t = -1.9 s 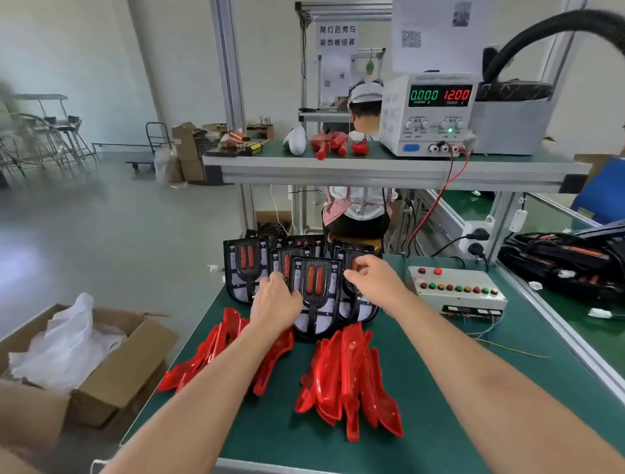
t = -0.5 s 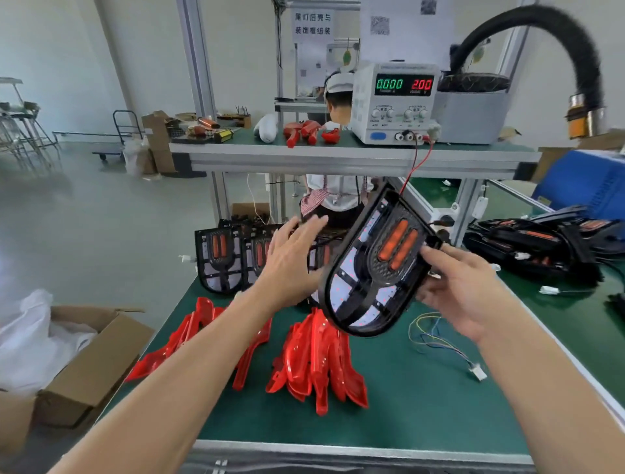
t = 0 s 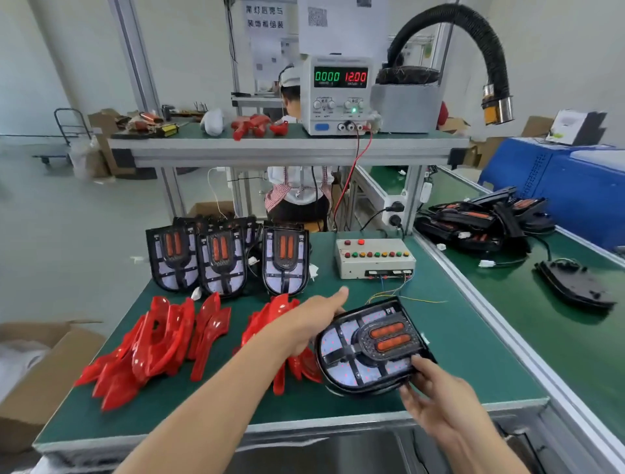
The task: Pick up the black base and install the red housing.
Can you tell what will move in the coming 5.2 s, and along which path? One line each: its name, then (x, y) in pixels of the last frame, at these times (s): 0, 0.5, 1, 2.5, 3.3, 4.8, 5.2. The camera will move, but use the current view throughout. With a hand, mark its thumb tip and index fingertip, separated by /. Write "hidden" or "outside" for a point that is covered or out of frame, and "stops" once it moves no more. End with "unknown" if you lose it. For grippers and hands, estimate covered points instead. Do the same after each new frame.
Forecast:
black tail light base with cable: (372, 347) (379, 351) (362, 349) (363, 349) (368, 341) (366, 325) (365, 322)
red plastic housing piece: hidden hidden hidden (300, 310) (344, 352) (337, 330) (339, 322)
left hand: (349, 289)/(348, 318) (350, 313)/(345, 334) (281, 290)/(271, 298) (301, 325)/(299, 336) (357, 355)/(348, 365) (348, 333)/(314, 307) (352, 322)/(301, 297)
right hand: (405, 359)/(407, 363) (403, 367)/(399, 375) (388, 357)/(410, 384) (392, 324)/(385, 344) (406, 340)/(395, 354) (397, 335)/(388, 344) (398, 335)/(380, 347)

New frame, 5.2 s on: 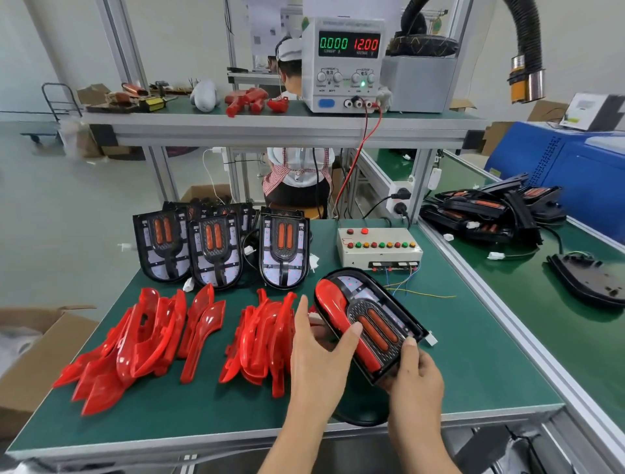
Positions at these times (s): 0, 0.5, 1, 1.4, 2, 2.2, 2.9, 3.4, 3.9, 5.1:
black tail light base with cable: (371, 323) (354, 313) (349, 306) (348, 301) (348, 302) (350, 301) (346, 304) (351, 311) (352, 311) (356, 322)
red plastic housing piece: (343, 322) (329, 312) (326, 304) (325, 300) (323, 302) (329, 299) (321, 304) (324, 310) (324, 308) (327, 333)
left hand: (358, 323)/(301, 293) (336, 308)/(340, 298) (338, 308)/(343, 303) (335, 305)/(340, 297) (320, 298)/(336, 297) (321, 299)/(337, 294) (339, 313)/(338, 301) (340, 313)/(341, 301) (344, 312)/(342, 305) (298, 276)/(318, 302)
right hand: (408, 337)/(387, 349) (389, 331)/(372, 354) (338, 347)/(345, 341) (345, 345)/(350, 343) (342, 353)/(351, 352) (345, 350)/(354, 349) (346, 356)/(348, 347) (349, 357)/(381, 360) (351, 349)/(352, 365) (348, 374)/(357, 362)

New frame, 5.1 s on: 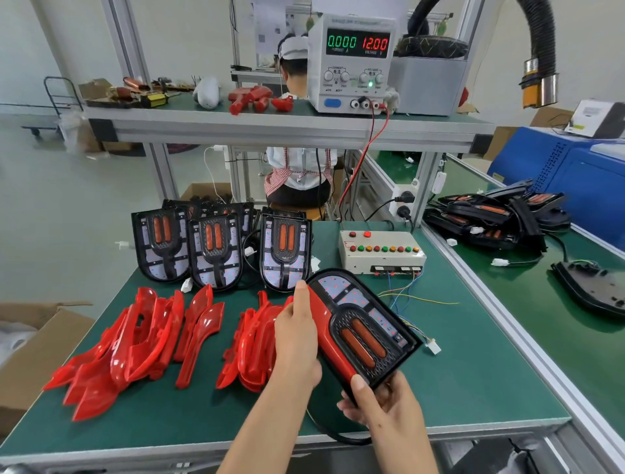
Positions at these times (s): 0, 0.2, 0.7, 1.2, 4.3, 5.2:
black tail light base with cable: (359, 329) (358, 332) (359, 330) (363, 333) (360, 314) (348, 311)
red plastic housing piece: (329, 340) (329, 341) (331, 341) (331, 345) (331, 315) (324, 310)
red plastic housing piece: (199, 340) (199, 340) (199, 340) (199, 340) (317, 232) (359, 278)
left hand: (300, 280)/(320, 307) (298, 283)/(312, 306) (300, 282)/(318, 310) (318, 284)/(329, 290) (330, 299)/(322, 299) (328, 294)/(324, 288)
right hand: (350, 383)/(360, 371) (349, 385)/(358, 368) (349, 385)/(360, 364) (345, 391)/(362, 363) (342, 252)/(332, 252) (376, 298)/(377, 283)

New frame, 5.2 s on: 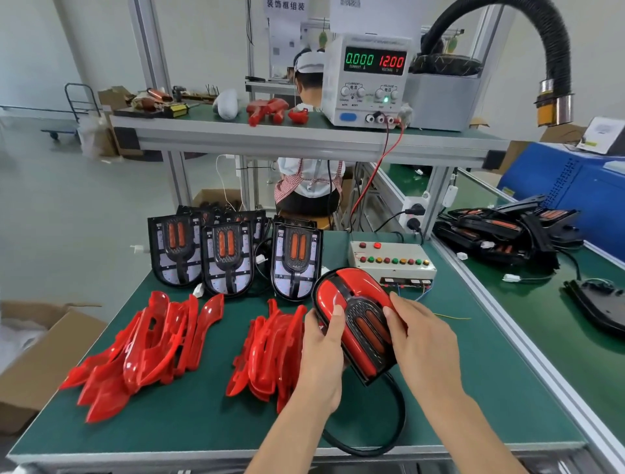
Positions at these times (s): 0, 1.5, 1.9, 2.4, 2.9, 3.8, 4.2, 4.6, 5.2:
black tail light base with cable: (359, 323) (371, 322) (368, 339) (365, 331) (362, 331) (365, 330) (364, 332) (366, 329) (368, 326)
red plastic housing piece: (335, 321) (346, 324) (346, 352) (347, 349) (345, 350) (348, 348) (347, 350) (351, 346) (353, 344)
red plastic housing piece: (371, 290) (382, 296) (378, 308) (373, 304) (369, 302) (370, 300) (369, 303) (373, 299) (375, 296)
left hand: (339, 305)/(335, 298) (346, 307)/(347, 303) (362, 271)/(352, 293) (360, 285)/(349, 294) (355, 285)/(342, 290) (342, 281)/(346, 295) (339, 286)/(341, 296) (338, 291)/(345, 294) (331, 287)/(348, 291)
right hand: (388, 311)/(389, 296) (394, 307)/(394, 288) (392, 323)/(388, 297) (404, 308)/(397, 294) (402, 300)/(391, 293) (405, 297)/(392, 300) (404, 298)/(391, 300) (409, 294)/(395, 299) (411, 294)/(396, 299)

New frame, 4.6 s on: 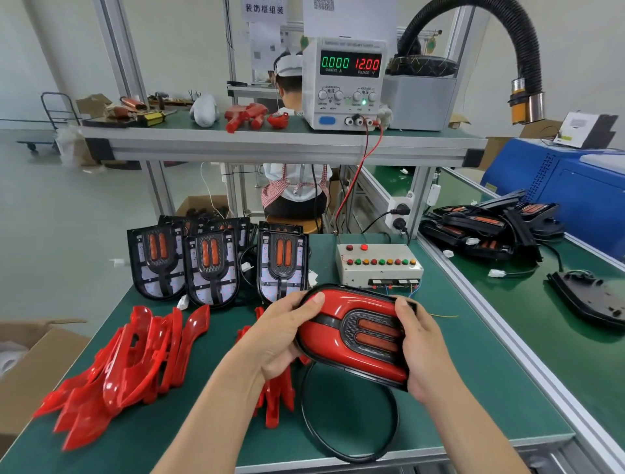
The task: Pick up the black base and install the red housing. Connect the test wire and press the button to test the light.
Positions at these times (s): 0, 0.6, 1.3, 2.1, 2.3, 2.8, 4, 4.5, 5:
black tail light base with cable: (353, 334) (355, 332) (380, 351) (370, 382) (375, 390) (357, 395) (345, 378) (392, 393) (376, 386)
red plastic housing piece: (339, 353) (341, 350) (364, 368) (355, 386) (358, 392) (334, 398) (319, 382) (374, 394) (362, 392)
red plastic housing piece: (358, 304) (360, 300) (387, 319) (384, 353) (389, 364) (380, 371) (371, 353) (412, 373) (396, 368)
left hand: (323, 298)/(331, 300) (316, 294)/(333, 297) (339, 298)/(357, 309) (332, 333)/(347, 327) (332, 339)/(351, 333) (320, 327)/(340, 323) (314, 305)/(330, 307) (359, 336)/(363, 333) (340, 328)/(352, 339)
right hand: (394, 297)/(381, 302) (396, 297)/(382, 302) (423, 318)/(405, 324) (414, 367)/(402, 391) (439, 356)/(421, 388) (379, 366)/(374, 375) (401, 354)/(397, 352) (430, 361)/(425, 363) (452, 354)/(448, 372)

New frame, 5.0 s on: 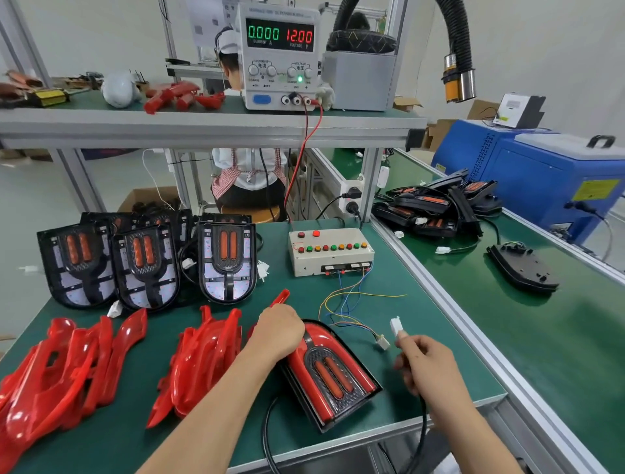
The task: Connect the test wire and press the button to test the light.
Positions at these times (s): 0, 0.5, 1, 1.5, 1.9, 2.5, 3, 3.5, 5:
red plastic housing piece: (307, 385) (311, 377) (311, 377) (311, 377) (311, 377) (311, 377) (311, 377) (311, 377) (296, 358)
test wires with white connector: (383, 342) (383, 342) (384, 322) (377, 300) (372, 299) (376, 303) (372, 304) (370, 316) (376, 342)
left hand: (288, 320)/(301, 329) (355, 305)/(353, 294) (387, 318)/(385, 317) (375, 290)/(383, 290) (370, 291)/(380, 291) (372, 305)/(379, 301) (368, 305)/(373, 304) (366, 316)/(373, 313) (285, 261)/(283, 273)
right hand: (398, 333)/(395, 351) (397, 333)/(391, 345) (399, 332)/(397, 342) (390, 319)/(386, 314) (383, 316)/(380, 312) (389, 316)/(385, 314) (382, 318)/(378, 315) (379, 327)/(372, 324) (358, 369)/(349, 373)

